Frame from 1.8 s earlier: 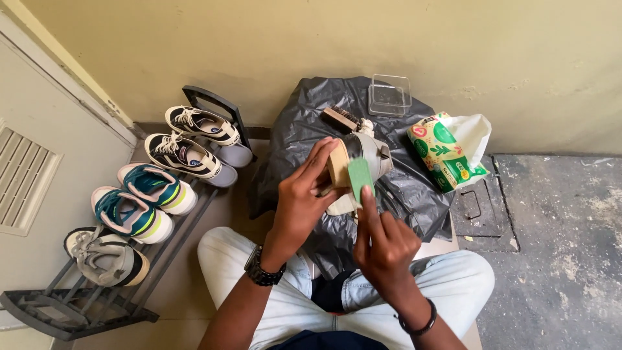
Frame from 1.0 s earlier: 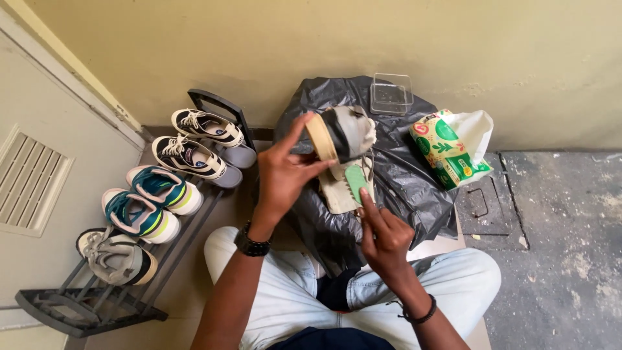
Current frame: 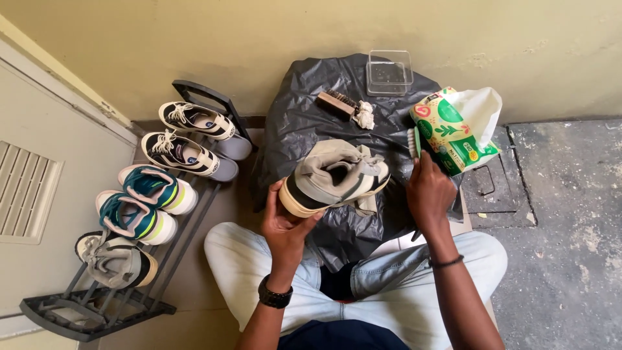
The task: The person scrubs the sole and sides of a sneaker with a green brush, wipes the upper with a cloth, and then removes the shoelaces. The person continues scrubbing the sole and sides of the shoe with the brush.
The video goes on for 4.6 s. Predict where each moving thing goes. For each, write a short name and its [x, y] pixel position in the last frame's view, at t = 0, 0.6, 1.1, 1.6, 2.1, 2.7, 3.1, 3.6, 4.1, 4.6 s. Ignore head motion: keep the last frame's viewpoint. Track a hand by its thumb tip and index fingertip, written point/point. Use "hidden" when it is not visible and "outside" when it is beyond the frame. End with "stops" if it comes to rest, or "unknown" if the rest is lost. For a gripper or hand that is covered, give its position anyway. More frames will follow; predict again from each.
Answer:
grey, black and cream sneaker: [335, 178] [341, 178] [340, 183] [343, 174] [347, 174] [362, 145] [339, 163] [337, 184] stops
crumpled white tissue wad: [363, 115] [363, 115] [358, 114] [383, 121] [365, 116] [432, 109] [419, 157] [369, 172] [324, 173] [367, 171]
left hand: [326, 216]/[283, 183] [335, 227]/[303, 209] [331, 261]/[306, 228] [316, 193]/[331, 192] [324, 178]/[332, 191] [335, 178]/[338, 179] [344, 187]/[339, 194] [342, 194]/[346, 200] [340, 199]/[344, 202] [336, 193]/[337, 195]
right hand: [414, 161]/[419, 155] [406, 146]/[414, 141] [358, 117]/[365, 118] [387, 119]/[385, 106] [366, 122]/[358, 115] [429, 108]/[424, 88] [421, 154]/[415, 138] [372, 174]/[365, 166] [324, 183]/[317, 177] [382, 176]/[377, 160]

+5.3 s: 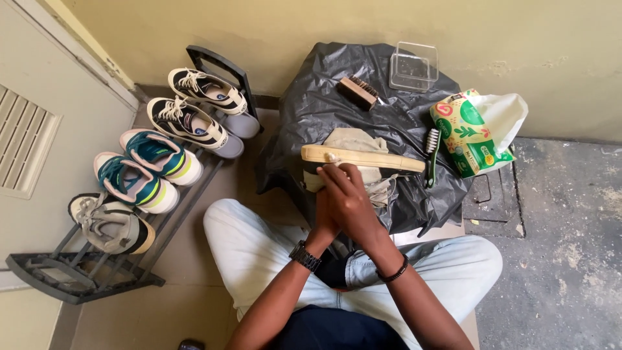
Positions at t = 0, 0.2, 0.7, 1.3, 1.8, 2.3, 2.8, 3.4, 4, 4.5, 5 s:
grey, black and cream sneaker: [358, 164] [358, 161] [358, 163] [357, 161] [356, 158] [359, 158] [357, 157] [361, 155] [365, 129] [368, 135] [385, 133]
crumpled white tissue wad: [331, 159] [333, 155] [373, 159] [393, 147] [365, 158] [427, 156] [422, 155] [367, 156] [402, 143] [384, 164] [409, 141]
left hand: [354, 193]/[357, 194] [353, 194]/[354, 187] [360, 196]/[353, 182] [338, 173]/[345, 180] [338, 173]/[345, 175] [342, 169]/[349, 172] [342, 167]/[349, 173] [367, 185]/[364, 184] [353, 174]/[366, 175] [347, 170]/[366, 153] [385, 186]/[364, 114]
right hand: [328, 181]/[315, 169] [337, 176]/[325, 165] [374, 174]/[368, 166] [397, 160]/[390, 145] [365, 169]/[361, 159] [426, 165]/[426, 153] [419, 165]/[420, 155] [369, 167]/[360, 158] [404, 151]/[402, 137] [384, 168]/[381, 165] [415, 148]/[407, 139]

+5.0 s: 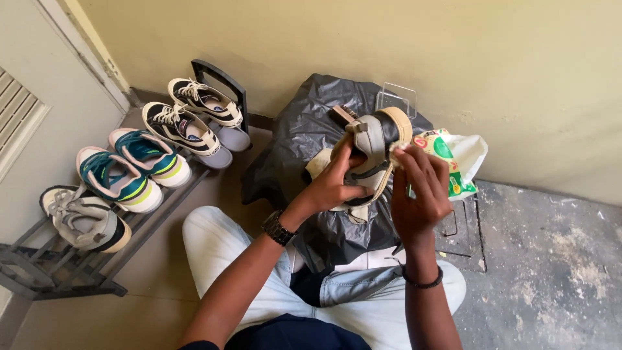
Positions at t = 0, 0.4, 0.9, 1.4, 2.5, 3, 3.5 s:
grey, black and cream sneaker: [374, 148] [370, 149] [378, 154] [382, 161] [390, 198] [391, 214] [379, 181]
crumpled white tissue wad: [397, 151] [384, 166] [398, 143] [397, 164] [410, 165] [423, 194] [408, 212]
left hand: [371, 194]/[357, 131] [368, 193]/[352, 131] [374, 198]/[370, 146] [376, 202]/[367, 148] [401, 241]/[408, 201] [379, 197]/[406, 215] [398, 259]/[361, 251]
right hand: [401, 158]/[395, 148] [388, 171]/[380, 165] [404, 144]/[400, 132] [407, 172]/[395, 152] [410, 164]/[409, 158] [414, 196]/[418, 184] [409, 217]/[404, 206]

